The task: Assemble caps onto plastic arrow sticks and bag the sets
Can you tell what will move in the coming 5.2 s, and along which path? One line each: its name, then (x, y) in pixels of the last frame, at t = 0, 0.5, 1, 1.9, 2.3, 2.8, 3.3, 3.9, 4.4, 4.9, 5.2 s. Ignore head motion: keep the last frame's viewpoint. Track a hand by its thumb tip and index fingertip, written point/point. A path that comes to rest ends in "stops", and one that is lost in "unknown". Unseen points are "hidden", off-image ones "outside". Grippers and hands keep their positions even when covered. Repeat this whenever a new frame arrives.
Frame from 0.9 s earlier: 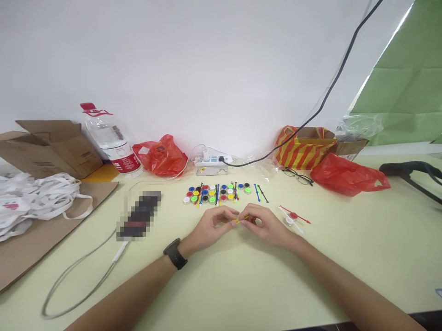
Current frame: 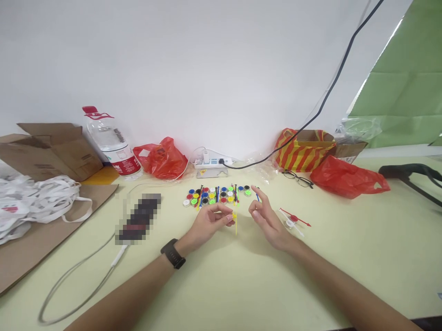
yellow plastic stick with yellow cap: (235, 219) (234, 216) (234, 220) (233, 223) (235, 226) (255, 223) hidden hidden hidden (292, 218) (292, 218)
left hand: (234, 217)/(232, 215) (233, 216)/(231, 213) (233, 216)/(234, 214) (234, 217)/(237, 219) (235, 220)/(238, 219) (237, 223)/(237, 224) stops
right hand: (255, 209)/(244, 217) (256, 202)/(256, 225) (245, 216)/(246, 220) (244, 225)/(233, 220) (242, 228)/(234, 224) (263, 229)/(265, 228) (281, 215)/(278, 213) (258, 209)/(258, 203) (260, 207)/(261, 205) (264, 202)/(255, 203) (261, 205)/(251, 205)

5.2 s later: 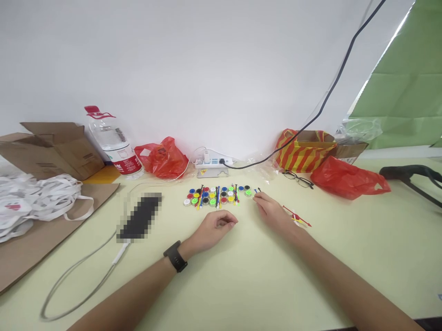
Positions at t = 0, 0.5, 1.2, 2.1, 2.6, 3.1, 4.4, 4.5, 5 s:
green round cap: (248, 193) (248, 193) (249, 204) (252, 220) (247, 235) (236, 226) (233, 219) (233, 220) (233, 223)
green plastic arrow stick: (253, 196) (252, 196) (255, 205) (257, 209) (244, 220) hidden (228, 223) (229, 223) (232, 223)
left hand: (237, 225)/(238, 226) (237, 224)/(238, 226) (236, 223)/(237, 218) (236, 222)/(237, 218) (241, 229)/(239, 222) (242, 233)/(239, 229) (237, 226)/(238, 218) (236, 227)/(238, 220) (233, 228)/(237, 224)
right hand: (261, 205)/(251, 205) (263, 208)/(252, 210) (262, 204)/(252, 198) (248, 207)/(255, 214) (244, 219)/(247, 225) unknown

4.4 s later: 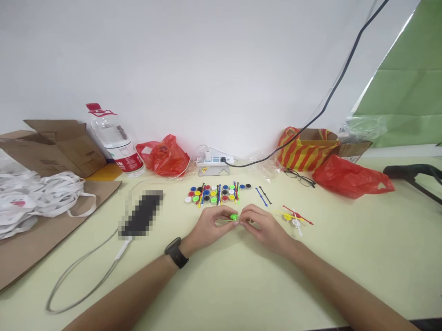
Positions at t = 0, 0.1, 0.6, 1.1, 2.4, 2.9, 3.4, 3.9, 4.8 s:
green round cap: (234, 217) (234, 218) (234, 222) (234, 221) (233, 213) (223, 203) (224, 205) (234, 213) (233, 213)
green plastic arrow stick: (230, 222) (231, 221) (232, 222) (236, 221) (234, 216) (225, 204) (227, 206) (235, 215) (235, 217)
left hand: (238, 224)/(239, 216) (237, 225)/(239, 218) (235, 226)/(239, 222) (238, 224)/(237, 222) (232, 212)/(233, 210) (224, 202)/(225, 206) (226, 203)/(223, 210) (231, 211)/(234, 209) (235, 218)/(230, 212)
right hand: (243, 224)/(241, 228) (244, 224)/(241, 227) (245, 224)/(241, 228) (247, 218)/(242, 222) (248, 213)/(255, 238) (248, 212)/(250, 236) (248, 213)/(250, 236) (245, 217)/(243, 221) (268, 192)/(275, 220)

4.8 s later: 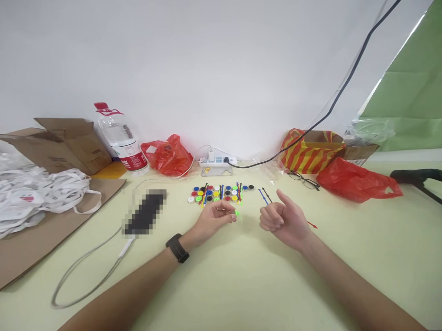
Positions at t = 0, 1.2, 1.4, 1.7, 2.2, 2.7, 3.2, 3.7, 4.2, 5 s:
green round cap: (236, 213) (269, 222) (273, 221) (280, 220) (291, 217) (303, 215) stops
green plastic arrow stick: (238, 218) (270, 213) (274, 212) (281, 211) (290, 212) (299, 214) stops
blue plastic arrow stick: (264, 197) (264, 197) (264, 197) (264, 197) (264, 197) (265, 204) (257, 200) (251, 193) stops
left hand: (237, 218)/(233, 213) (244, 228)/(242, 230) stops
right hand: (272, 193)/(279, 222) (272, 222)/(273, 225) (281, 219)/(281, 221) (292, 218)/(289, 220) (277, 208)/(273, 203) (265, 212)/(263, 212) (267, 207)/(257, 207) (261, 205)/(249, 198) (254, 207)/(247, 193) (254, 207)/(250, 194)

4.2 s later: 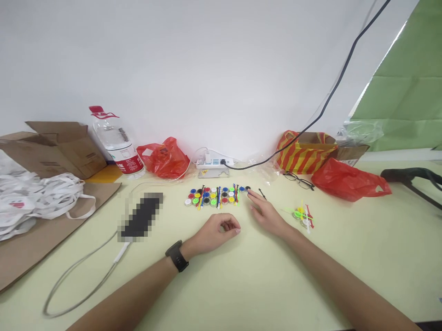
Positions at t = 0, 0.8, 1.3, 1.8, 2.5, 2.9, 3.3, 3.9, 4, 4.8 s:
blue round cap: (242, 188) (242, 188) (242, 188) (241, 215) (236, 224) (234, 218) (234, 218) (235, 218) (235, 219) (240, 222)
blue plastic arrow stick: (247, 191) (249, 191) (255, 198) (236, 208) (245, 214) (238, 213) (238, 218) (232, 221) (232, 222) (240, 226)
left hand: (242, 231)/(240, 233) (242, 231)/(241, 233) (242, 231)/(240, 233) (239, 227)/(239, 217) (238, 230)/(238, 227) (239, 225)/(238, 218) (238, 226)/(240, 217) (240, 224)/(240, 219) (239, 223)/(239, 219) (241, 229)/(246, 222)
right hand: (252, 208)/(244, 194) (251, 207)/(247, 195) (262, 195)/(263, 206) (247, 215)/(243, 213) (247, 211)/(242, 215) (248, 212)/(248, 213) (245, 220)/(243, 222) (245, 221)/(243, 224) (245, 221)/(243, 223) (248, 214)/(243, 213)

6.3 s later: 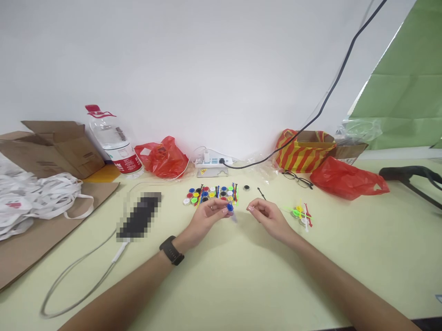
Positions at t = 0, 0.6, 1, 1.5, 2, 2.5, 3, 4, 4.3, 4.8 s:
blue round cap: (230, 208) (233, 213) (236, 218) (238, 221) (265, 196) (287, 198) stops
blue plastic arrow stick: (231, 211) (233, 213) (236, 220) (236, 218) (263, 196) (285, 198) (289, 200) stops
black plastic arrow stick: (261, 193) (261, 193) (261, 193) (261, 193) (261, 193) (261, 193) (259, 195) (250, 201) (253, 196) (252, 194)
left hand: (230, 211)/(230, 205) (232, 214)/(235, 208) (235, 221)/(238, 216) (239, 228)/(240, 223) (238, 227)/(239, 221) (238, 226)/(239, 223) stops
right hand: (248, 208)/(249, 214) (251, 206)/(251, 210) (244, 222)/(241, 216) (243, 226)/(240, 226) (270, 201)/(267, 200) (286, 196)/(283, 195) (269, 207)/(261, 210) (262, 207)/(251, 210) (264, 205)/(250, 203) (260, 202)/(250, 200)

